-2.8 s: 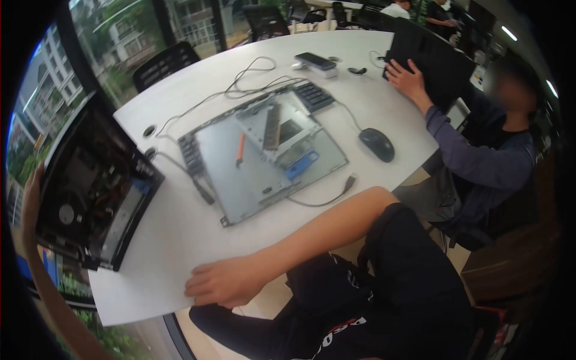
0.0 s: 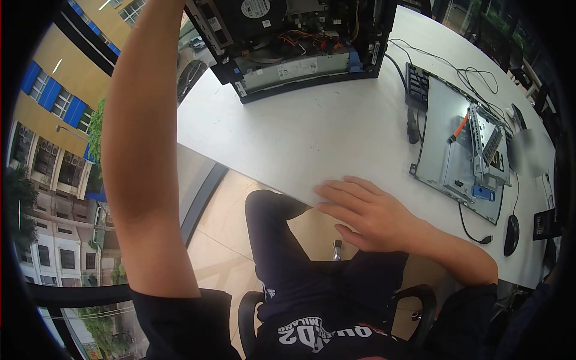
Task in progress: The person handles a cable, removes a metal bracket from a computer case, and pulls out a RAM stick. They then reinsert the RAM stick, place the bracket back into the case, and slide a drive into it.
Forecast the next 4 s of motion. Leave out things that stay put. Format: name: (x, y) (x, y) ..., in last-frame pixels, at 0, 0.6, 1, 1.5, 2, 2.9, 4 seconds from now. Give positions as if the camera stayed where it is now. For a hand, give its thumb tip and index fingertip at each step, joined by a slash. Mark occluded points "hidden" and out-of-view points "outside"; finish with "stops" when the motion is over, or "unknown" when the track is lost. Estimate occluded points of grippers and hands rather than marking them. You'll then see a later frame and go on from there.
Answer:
RAM stick: (491, 144) (491, 144) (491, 144) (491, 144) (492, 147) (482, 127) (474, 118)

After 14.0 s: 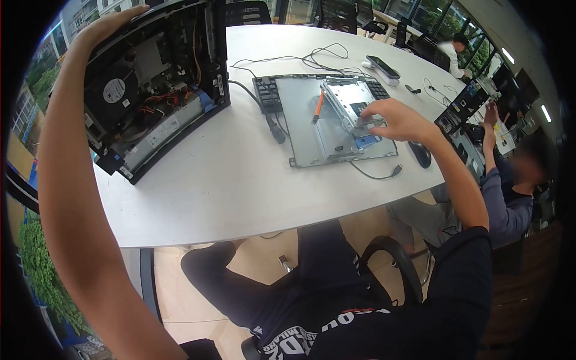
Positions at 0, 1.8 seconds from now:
left hand: (145, 9)/(134, 26) (113, 41)/(93, 42)
right hand: (371, 130)/(365, 117) (274, 69)/(267, 60)

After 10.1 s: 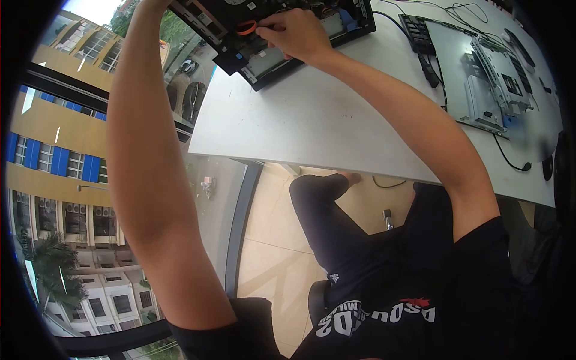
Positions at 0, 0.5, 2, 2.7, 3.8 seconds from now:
metal drive bracket with blue latch: (502, 79) (502, 79) (502, 79) (500, 75) (506, 41)
right hand: (258, 34)/(263, 31) (245, 39)/(256, 29) (492, 12)/(487, 3) (518, 70)/(513, 60) unknown

